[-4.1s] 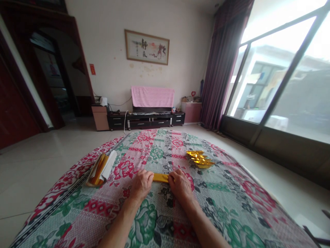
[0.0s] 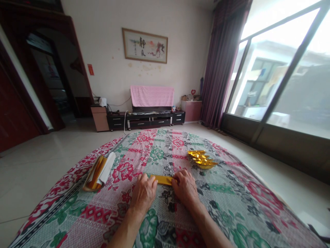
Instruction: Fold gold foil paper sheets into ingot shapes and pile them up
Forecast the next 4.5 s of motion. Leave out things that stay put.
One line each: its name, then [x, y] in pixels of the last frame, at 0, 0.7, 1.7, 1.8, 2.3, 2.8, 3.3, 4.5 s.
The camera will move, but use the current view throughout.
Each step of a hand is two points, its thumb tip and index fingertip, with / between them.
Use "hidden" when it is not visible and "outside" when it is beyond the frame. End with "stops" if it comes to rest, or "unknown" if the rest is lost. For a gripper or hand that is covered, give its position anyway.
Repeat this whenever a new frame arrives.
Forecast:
gold foil paper sheet: [164, 180] [161, 179] [162, 184] [163, 184] [163, 187] [166, 178] [164, 180] [163, 181]
left hand: [155, 180]/[155, 182] [154, 178]/[156, 177] [163, 179]/[160, 167] [164, 182]/[163, 169] [162, 183]/[165, 174] [157, 181]/[162, 178] [158, 183]/[164, 181] [153, 183]/[160, 181]
right hand: [174, 179]/[174, 180] [172, 180]/[166, 180] [173, 173]/[170, 169] [175, 171]/[172, 165] [172, 174]/[169, 171] [178, 174]/[175, 170] [173, 183]/[167, 179] [174, 182]/[169, 183]

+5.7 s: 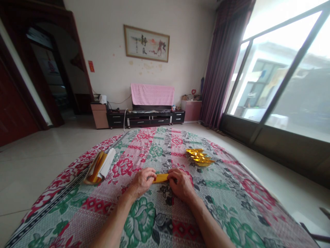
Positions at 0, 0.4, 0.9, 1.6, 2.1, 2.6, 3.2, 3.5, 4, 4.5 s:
gold foil paper sheet: [161, 178] [161, 178] [163, 176] [163, 169] [163, 168] [162, 169] [164, 161] [160, 158] [160, 161] [164, 157]
left hand: [152, 177]/[157, 179] [153, 178]/[157, 178] [155, 173]/[160, 173] [156, 166]/[160, 165] [153, 165]/[157, 165] [151, 165]/[155, 166] [156, 163]/[158, 160] [155, 163]/[156, 156] [153, 164]/[155, 155] [155, 163]/[157, 158]
right hand: [172, 179]/[167, 180] [172, 180]/[168, 180] [172, 172]/[168, 173] [173, 166]/[168, 165] [174, 165]/[170, 164] [174, 167]/[171, 166] [175, 161]/[175, 154] [176, 165]/[176, 150] [172, 166]/[170, 163] [172, 161]/[173, 160]

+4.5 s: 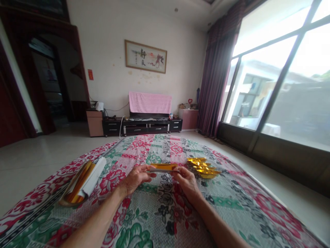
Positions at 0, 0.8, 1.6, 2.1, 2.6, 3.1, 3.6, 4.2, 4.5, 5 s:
left hand: [152, 176]/[155, 169] [152, 169]/[153, 169] [151, 169]/[152, 169] [152, 167]/[152, 166] [152, 166]/[152, 165] [152, 165]/[152, 163] [152, 164]/[152, 163] [153, 164]/[152, 161] stops
right hand: [173, 172]/[173, 172] [172, 173]/[171, 173] [174, 171]/[174, 172] [175, 170]/[176, 171] [175, 170]/[177, 170] [176, 166]/[177, 165] stops

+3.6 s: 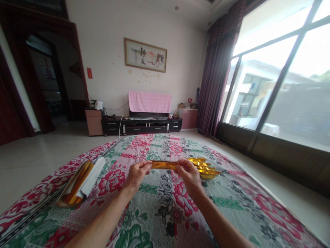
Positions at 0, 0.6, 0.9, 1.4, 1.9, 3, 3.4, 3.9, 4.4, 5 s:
gold foil paper sheet: [164, 165] [164, 166] [164, 166] [164, 167] [163, 168] [163, 178] [166, 173] [167, 170] [164, 175] [164, 172]
left hand: [152, 164]/[152, 163] [152, 164]/[152, 160] [153, 164]/[152, 159] [153, 165]/[153, 159] [153, 166]/[153, 160] [151, 174]/[156, 168] [154, 172]/[157, 167] [156, 175]/[157, 174] [156, 170]/[156, 171] [156, 173]/[156, 162]
right hand: [176, 165]/[178, 162] [177, 165]/[178, 161] [177, 165]/[178, 161] [176, 166]/[178, 163] [176, 168]/[177, 164] [177, 178]/[172, 173] [178, 172]/[175, 167] [177, 173]/[174, 166] [176, 170]/[173, 172] [174, 171]/[175, 162]

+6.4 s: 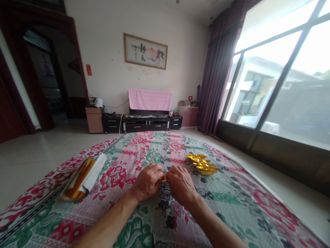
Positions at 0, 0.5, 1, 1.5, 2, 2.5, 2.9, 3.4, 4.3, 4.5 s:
gold foil paper sheet: [164, 177] [166, 184] [164, 186] [165, 185] [164, 187] [164, 186] [163, 188] [163, 189] [163, 186] [163, 186]
left hand: [160, 179]/[165, 178] [152, 184]/[158, 188] [150, 192]/[155, 195] [153, 191]/[154, 192] unknown
right hand: [170, 179]/[168, 181] [180, 193]/[174, 190] [179, 192]/[173, 194] [178, 187]/[177, 192] [177, 200]/[171, 192] [176, 194]/[171, 192] [176, 199]/[170, 196] [175, 197]/[169, 200] [173, 185]/[171, 190] [173, 184]/[173, 190]

